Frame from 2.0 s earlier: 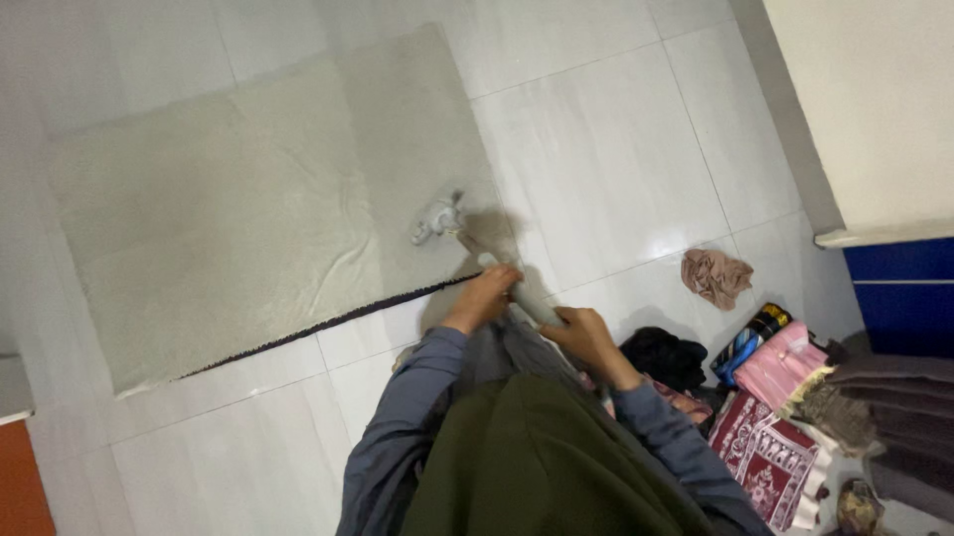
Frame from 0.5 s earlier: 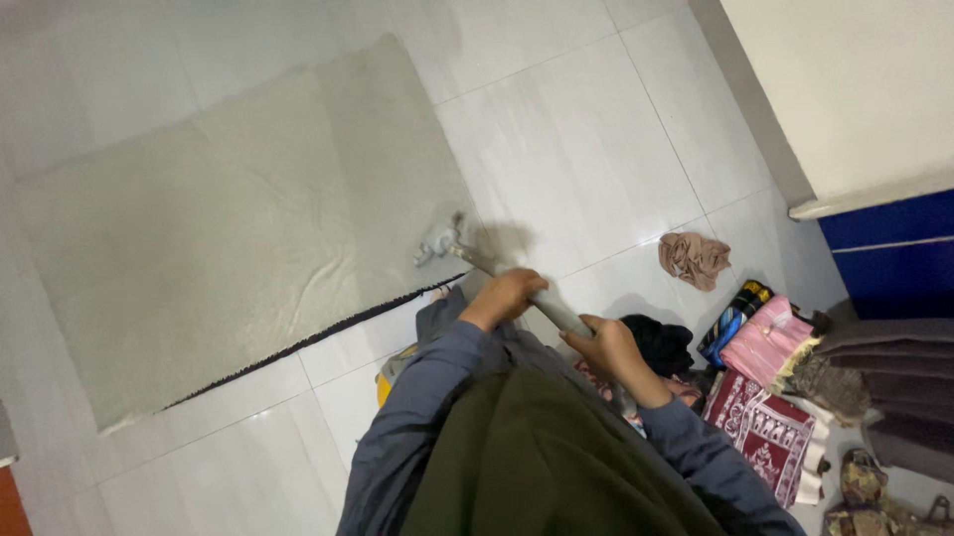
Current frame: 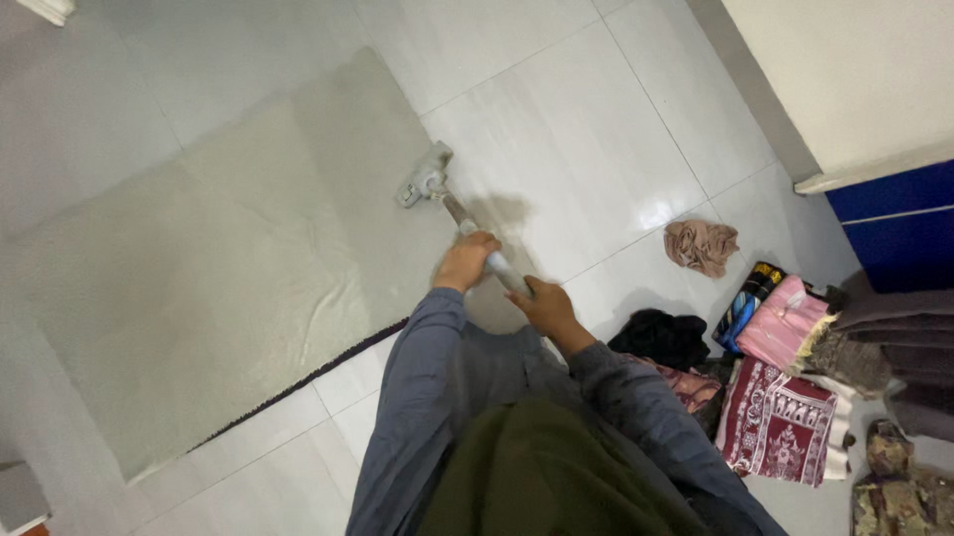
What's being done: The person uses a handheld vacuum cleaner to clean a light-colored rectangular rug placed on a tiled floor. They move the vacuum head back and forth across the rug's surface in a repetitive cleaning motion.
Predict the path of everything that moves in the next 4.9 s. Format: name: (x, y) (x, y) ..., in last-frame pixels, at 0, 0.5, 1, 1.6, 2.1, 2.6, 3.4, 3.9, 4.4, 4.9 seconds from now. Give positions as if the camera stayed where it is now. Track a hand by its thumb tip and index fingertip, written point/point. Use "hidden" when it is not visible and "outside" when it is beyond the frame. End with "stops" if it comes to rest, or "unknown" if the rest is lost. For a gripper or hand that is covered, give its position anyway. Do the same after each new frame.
grey vacuum cleaner wand with floor head: (470, 229) (494, 265) (520, 307) (506, 308) (435, 320) (501, 321) (485, 286) (411, 160) (375, 74) (379, 90)
left hand: (485, 262)/(499, 247) (510, 294)/(525, 282) (548, 341)/(558, 315) (538, 346)/(548, 326) (467, 337)/(471, 315) (541, 335)/(542, 317) (529, 300)/(539, 283) (451, 193)/(459, 181) (405, 110)/(414, 101) (398, 120)/(409, 109)
right hand: (507, 294)/(522, 286) (537, 327)/(555, 328) (574, 366)/(593, 368) (578, 377)/(592, 365) (498, 358)/(512, 343) (569, 362)/(581, 348) (565, 334)/(576, 315) (467, 224)/(482, 211) (416, 134)/(432, 120) (413, 147)/(431, 144)

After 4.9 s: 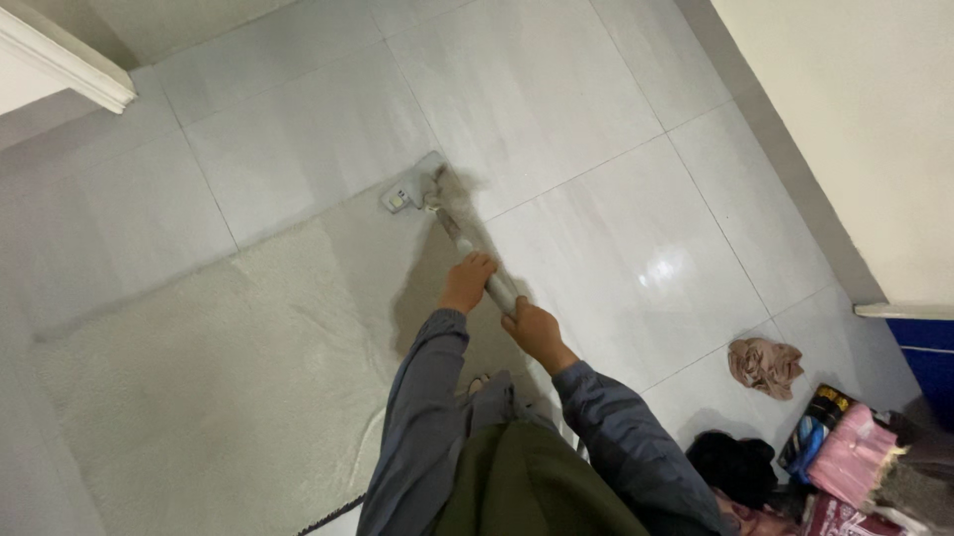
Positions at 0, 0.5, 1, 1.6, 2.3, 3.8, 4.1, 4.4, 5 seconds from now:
grey vacuum cleaner wand with floor head: (465, 247) (485, 307) (521, 366) (576, 441) (624, 519) (542, 405) (489, 312) (447, 253) (448, 280)
left hand: (481, 276)/(493, 265) (501, 334)/(514, 326) (540, 397)/(553, 385) (594, 476)/(610, 463) outside (575, 428)/(590, 424) (514, 343)/(526, 337) (466, 282)/(477, 271) (462, 311)/(474, 297)
right hand: (503, 316)/(520, 310) (525, 378)/(545, 372) (567, 442)/(585, 435) (627, 523)/(643, 513) outside (617, 499)/(627, 472) (548, 398)/(561, 374) (489, 326)/(505, 317) (484, 349)/(501, 341)

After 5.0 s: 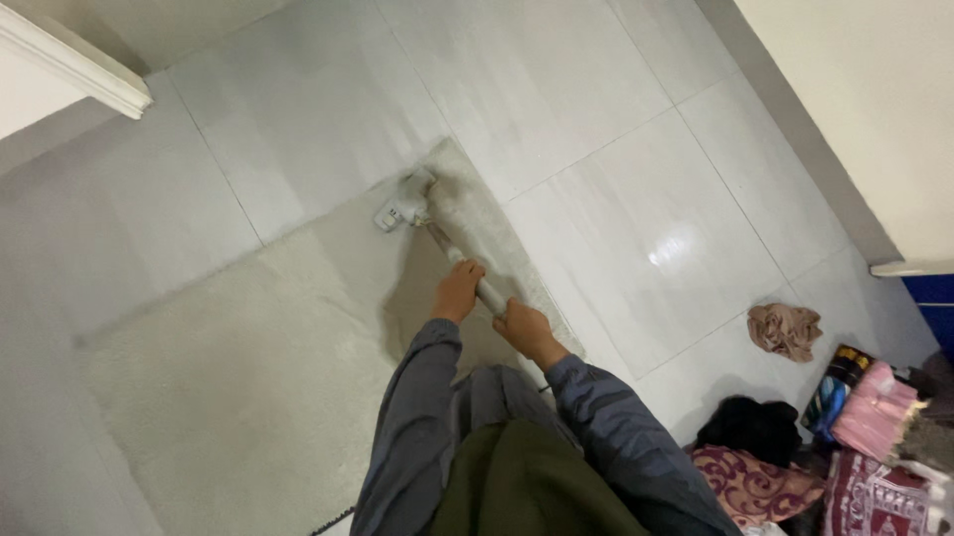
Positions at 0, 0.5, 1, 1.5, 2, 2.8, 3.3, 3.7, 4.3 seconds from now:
grey vacuum cleaner wand with floor head: (456, 256) (486, 313) (524, 363) (559, 417) (588, 465) (614, 494) (629, 523) outside (629, 522)
left hand: (472, 286)/(482, 272) (506, 340)/(516, 326) (545, 397)/(553, 377) (588, 456)/(594, 430) (614, 501)/(622, 479) (634, 532)/(644, 508) outside outside outside/(664, 521)
right hand: (495, 320)/(511, 312) (530, 377)/(546, 369) (571, 435)/(590, 422) (609, 486)/(625, 468) outside/(663, 522) outside outside outside outside

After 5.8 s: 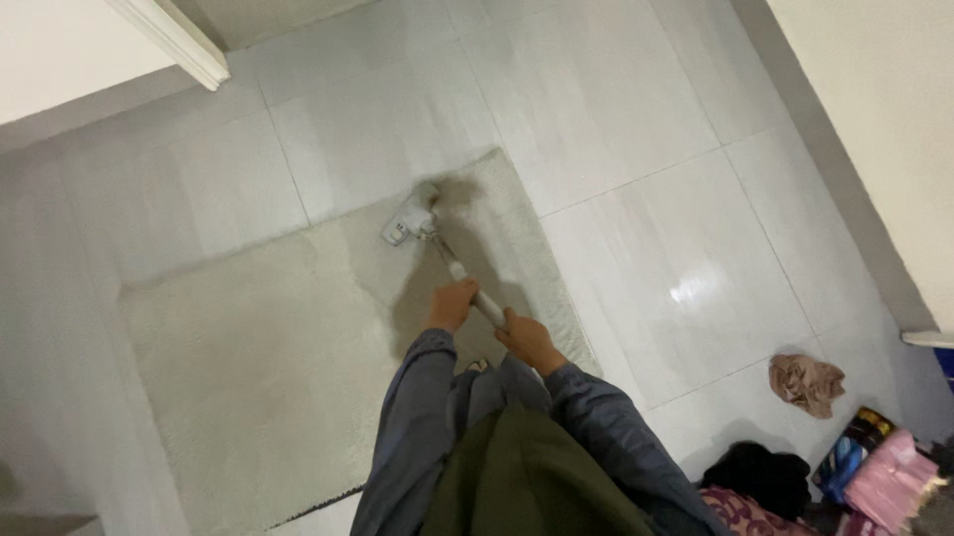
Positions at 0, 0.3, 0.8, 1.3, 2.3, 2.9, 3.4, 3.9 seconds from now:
grey vacuum cleaner wand with floor head: (458, 271) (462, 286) (494, 350) (536, 434) (522, 454) (521, 438) (550, 486) (574, 514)
left hand: (468, 298)/(476, 287) (476, 311)/(484, 300) (518, 384)/(519, 362) (558, 472)/(563, 451) (551, 472)/(559, 460) (537, 475)/(543, 460) (576, 525)/(580, 503) outside/(605, 529)
right hand: (495, 332)/(508, 316) (500, 346)/(513, 337) (539, 413)/(550, 401) (587, 500)/(597, 475) (585, 525)/(594, 495) (568, 522)/(578, 493) outside/(619, 534) outside

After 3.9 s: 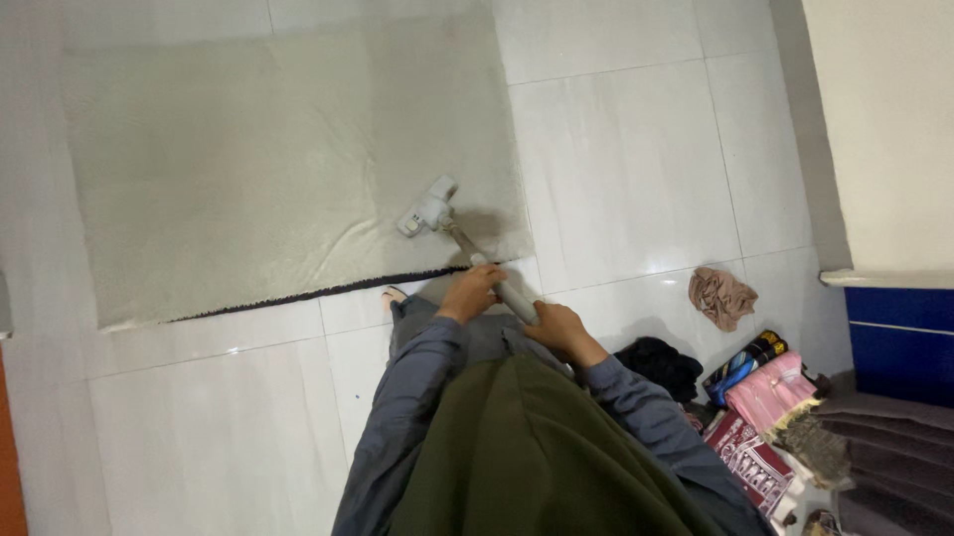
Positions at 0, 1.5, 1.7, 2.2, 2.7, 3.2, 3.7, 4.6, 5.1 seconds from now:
grey vacuum cleaner wand with floor head: (479, 261) (432, 200) (408, 165) (371, 80) (352, 64) (377, 127) (406, 198) (428, 253) (406, 240)
left hand: (498, 300)/(503, 277) (460, 230)/(467, 210) (434, 193)/(442, 178) (398, 113)/(406, 96) (371, 97)/(379, 81) (401, 164)/(403, 140) (431, 235)/(433, 210) (446, 280)/(454, 262) (439, 266)/(442, 249)
right hand: (525, 327)/(537, 312) (492, 270)/(500, 248) (465, 236)/(476, 212) (425, 142)/(439, 123) (391, 116)/(405, 109) (420, 187)/(433, 176) (457, 259)/(466, 244) (484, 310)/(494, 292) (464, 301)/(472, 276)

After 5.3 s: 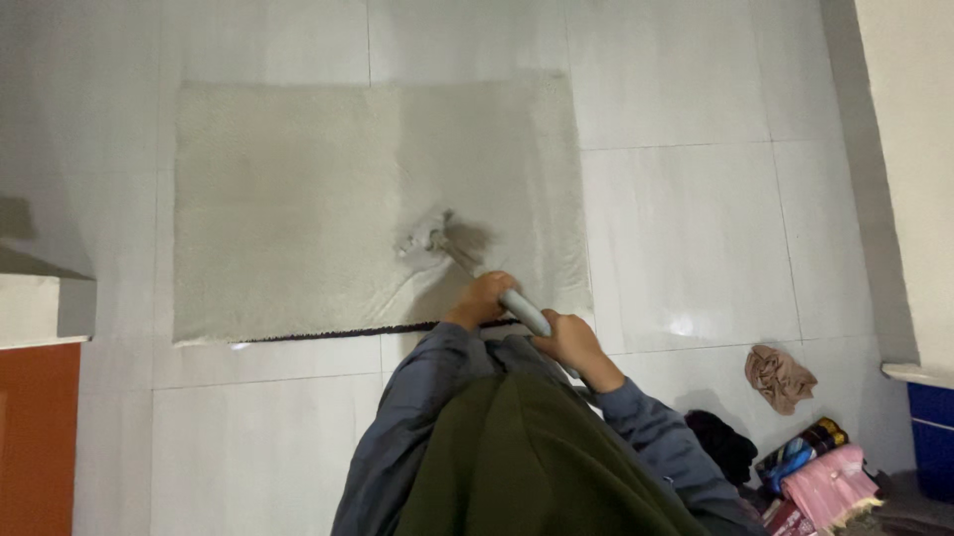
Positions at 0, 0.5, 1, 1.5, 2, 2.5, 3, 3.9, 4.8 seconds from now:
grey vacuum cleaner wand with floor head: (479, 272) (474, 268) (502, 302) (529, 325) (511, 321) (477, 315) (524, 333) (542, 315) (561, 332)
left hand: (502, 307)/(516, 291) (489, 296)/(498, 280) (520, 337)/(529, 318) (552, 355)/(557, 335) (540, 347)/(544, 331) (500, 342)/(505, 318) (556, 364)/(557, 343) (558, 345)/(568, 332) (584, 350)/(594, 335)
right hand: (536, 341)/(540, 317) (512, 330)/(523, 314) (552, 366)/(562, 349) (589, 384)/(595, 370) (579, 388)/(577, 361) (528, 367)/(539, 350) (590, 395)/(596, 372) (582, 382)/(592, 352) (616, 387)/(628, 353)

